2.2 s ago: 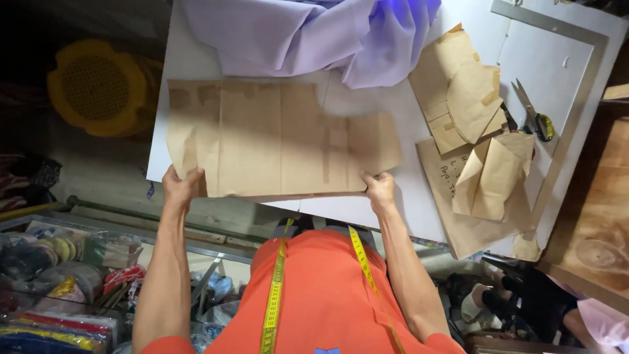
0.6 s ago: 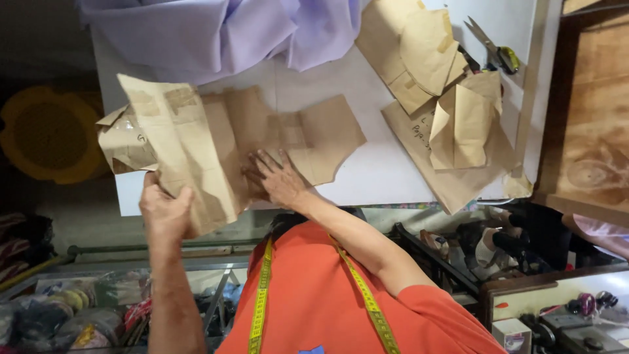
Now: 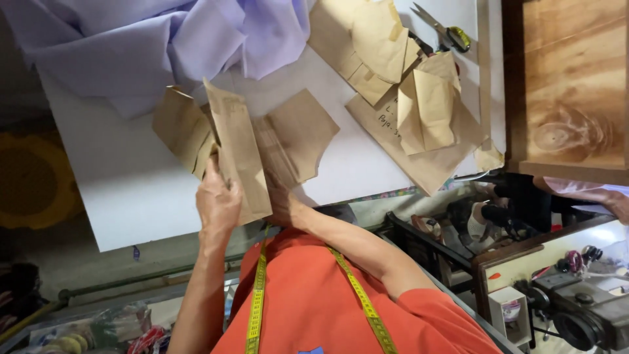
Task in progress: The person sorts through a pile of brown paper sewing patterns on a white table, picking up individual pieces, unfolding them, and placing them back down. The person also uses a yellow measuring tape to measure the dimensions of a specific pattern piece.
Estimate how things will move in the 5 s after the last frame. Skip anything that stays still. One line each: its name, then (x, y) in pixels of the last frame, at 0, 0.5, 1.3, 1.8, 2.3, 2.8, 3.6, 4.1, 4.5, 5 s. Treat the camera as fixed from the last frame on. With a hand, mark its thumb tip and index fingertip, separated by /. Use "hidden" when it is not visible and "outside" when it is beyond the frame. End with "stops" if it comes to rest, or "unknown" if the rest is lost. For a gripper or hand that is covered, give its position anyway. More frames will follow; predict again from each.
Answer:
large brown paper bodice pattern: (260, 152) (292, 132) stops
folded brown paper pattern with pleats: (185, 130) (218, 130) (218, 146) (226, 157) stops
creased brown paper sleeve pattern: (428, 103) (428, 103) (447, 96) (433, 99) (434, 99) (434, 98) (429, 109) (427, 114) (450, 116) (453, 125)
left hand: (231, 183)/(218, 155) (274, 157)/(267, 151) (255, 169)/(246, 161) (319, 148)/(315, 147) (415, 115)/(405, 111) (412, 124)/(408, 117) (398, 82)/(381, 79) (404, 145)/(400, 146) (397, 118)/(384, 123) (382, 50)/(347, 32)
right hand: (242, 204)/(240, 189) (270, 227)/(270, 214) (423, 137)/(473, 112) (406, 138)/(416, 130) (416, 151)/(413, 132) (433, 131)/(428, 127) (448, 107)/(450, 103) (455, 109)/(457, 111) (471, 123)/(477, 119) (478, 123)/(485, 115)

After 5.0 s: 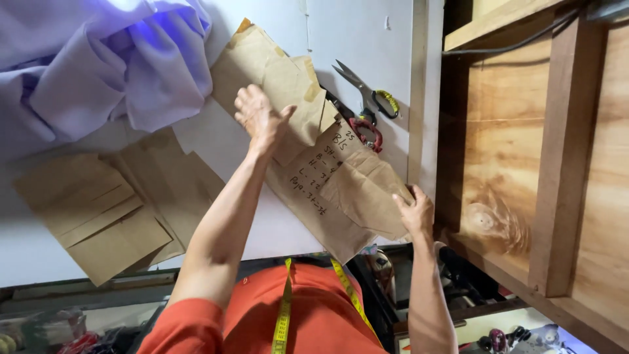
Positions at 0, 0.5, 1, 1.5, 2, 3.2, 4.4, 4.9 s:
creased brown paper sleeve pattern: (367, 194) (364, 185) (381, 181) (381, 181) (381, 181) (381, 181) hidden hidden
curved brown paper sleeve pattern with tape: (297, 96) (290, 99) (324, 167) (319, 171) (320, 169) (355, 204) (381, 187) (379, 193)
brown paper bodice pattern marked GAA-25 S-M: (244, 71) (244, 71) (244, 71) (244, 71) (244, 71) (244, 71) (244, 71) (271, 93)
left hand: (291, 109)/(250, 86) (275, 110)/(269, 105) (311, 180)/(316, 180) (306, 175)/(316, 180) (300, 158)/(302, 172) (299, 176)/(302, 178) (310, 151)/(304, 135) (276, 139)/(250, 119)
right hand: (392, 196)/(404, 187) (391, 176)/(397, 165) (312, 209)/(330, 172) (313, 208)/(326, 179) (311, 209)/(320, 182) (399, 218)/(399, 215) (345, 209)/(359, 192) (309, 131)/(317, 136)

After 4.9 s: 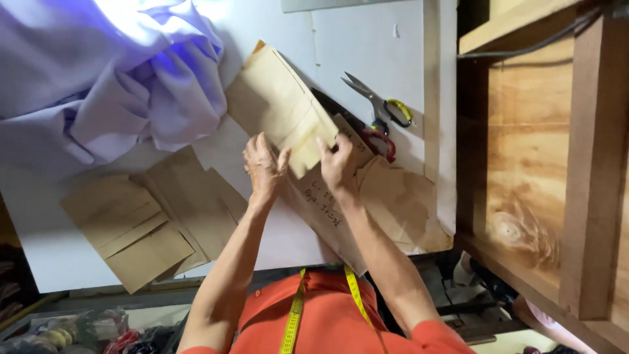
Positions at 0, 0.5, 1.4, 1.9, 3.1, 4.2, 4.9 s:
curved brown paper sleeve pattern with tape: (395, 199) (395, 199) (395, 199) (395, 199) (395, 199) (395, 199) (412, 206)
brown paper bodice pattern marked GAA-25 S-M: (280, 108) (250, 155) (271, 145) (279, 168) (323, 171) (302, 168) (283, 171)
left hand: (288, 151)/(263, 133) (237, 170)/(240, 155) (225, 186)/(228, 171) (233, 189)/(216, 197) (234, 181)/(231, 180) (207, 178)/(206, 181) (192, 190)/(192, 188)
right hand: (320, 142)/(328, 146) (273, 218)/(271, 212) (334, 176)/(342, 169) (327, 176)/(347, 160) (443, 161)/(450, 164) (422, 168)/(425, 172) (376, 238)/(390, 207)

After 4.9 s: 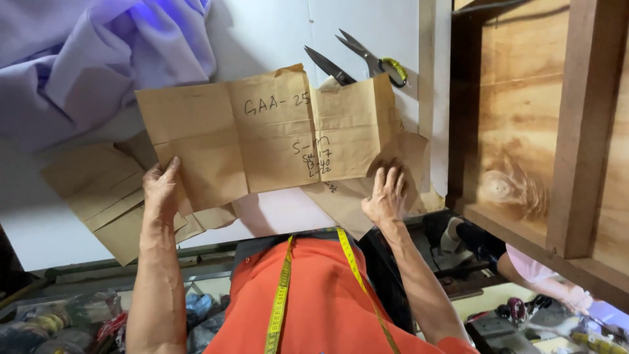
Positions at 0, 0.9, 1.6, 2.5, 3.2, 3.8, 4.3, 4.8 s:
creased brown paper sleeve pattern: hidden (383, 171) (383, 171) (383, 171) (383, 171) (381, 172) (240, 155) (176, 152)
curved brown paper sleeve pattern with tape: (403, 167) (403, 144) (446, 156) (463, 148) (409, 139) (470, 150) (328, 121) (273, 141)
brown paper bodice pattern marked GAA-25 S-M: (273, 136) (225, 158) (221, 160) (221, 156) (221, 156) (221, 161) (197, 166) (159, 169)
left hand: (180, 154)/(179, 154) (143, 201)/(133, 199) (140, 203)/(134, 201) (138, 200)/(131, 200) (138, 199)/(130, 199) (138, 197)/(137, 199) (141, 197)/(139, 197) (167, 190)/(166, 183)
right hand: (369, 201)/(381, 170) (415, 170)/(413, 159) (455, 188)/(459, 172) (471, 180)/(473, 172) (418, 161)/(421, 167) (463, 177)/(479, 165) (325, 152)/(336, 148) (289, 171)/(290, 175)

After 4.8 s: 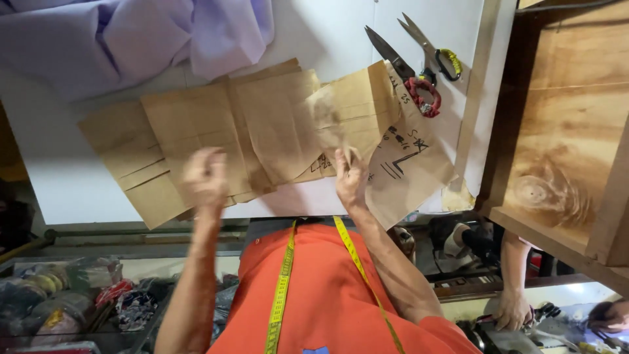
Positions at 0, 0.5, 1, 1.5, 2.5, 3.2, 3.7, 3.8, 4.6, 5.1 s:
creased brown paper sleeve pattern: (277, 123) (277, 123) (277, 123) (277, 123) (277, 123) (277, 123) (277, 123) (277, 123) (277, 123) (260, 133)
curved brown paper sleeve pattern with tape: (327, 120) (282, 157) (285, 150) (277, 146) (311, 143) (321, 98) (289, 88) (293, 88) (289, 143) (292, 146)
left hand: (219, 156)/(218, 149) (272, 164)/(281, 171) (279, 164)/(289, 171) (263, 158)/(284, 169) (259, 161)/(258, 165) (241, 97)/(237, 92) (250, 92)/(251, 84) (267, 97)/(267, 88) (189, 165)/(152, 158) (175, 157)/(174, 158)
right hand: (337, 152)/(336, 156) (290, 194)/(300, 164) (293, 185)/(298, 161) (291, 181)/(298, 161) (355, 159)/(352, 163) (427, 83)/(408, 67) (350, 97)/(359, 89) (334, 93)/(350, 89) (308, 116)/(321, 92) (315, 133)/(324, 125)

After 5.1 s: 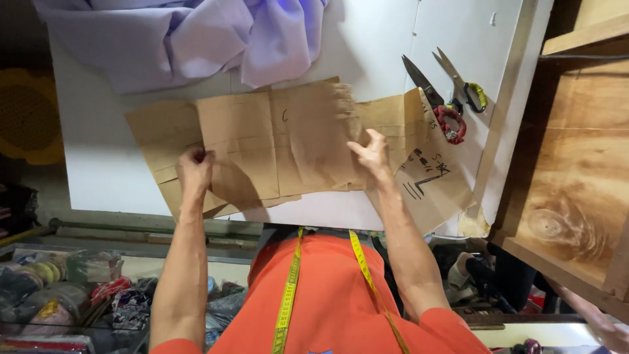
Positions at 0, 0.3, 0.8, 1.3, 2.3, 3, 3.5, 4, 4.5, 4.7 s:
creased brown paper sleeve pattern: (322, 133) (405, 125) (358, 128) (344, 142) hidden hidden hidden hidden hidden hidden
curved brown paper sleeve pattern with tape: (322, 155) (400, 172) (359, 172) hidden hidden hidden hidden hidden hidden hidden
brown paper bodice pattern marked GAA-25 S-M: (275, 143) (299, 140) (300, 140) (315, 140) (285, 159) (348, 111) (377, 89) (382, 74) (369, 84) (374, 74)
brown envelope with handwritten measurements: (423, 175) (423, 175) (423, 175) (423, 175) (423, 175) (416, 177) (452, 182) (525, 163) (463, 78) (440, 85)
left hand: (212, 153)/(210, 154) (212, 156)/(209, 147) (231, 153)/(230, 147) (283, 148)/(256, 142) (264, 152)/(260, 156) (322, 119)/(322, 108) (353, 90)/(355, 77) (368, 80)/(365, 67) (359, 86)/(352, 92) (340, 124)/(328, 104)
right hand: (346, 145)/(355, 139) (417, 165)/(423, 159) (369, 152)/(379, 150) (345, 158)/(350, 142) (310, 186)/(313, 180) (431, 188)/(474, 166) (492, 192)/(497, 182) (592, 180)/(591, 174) (502, 103)/(504, 100) (484, 106)/(503, 89)

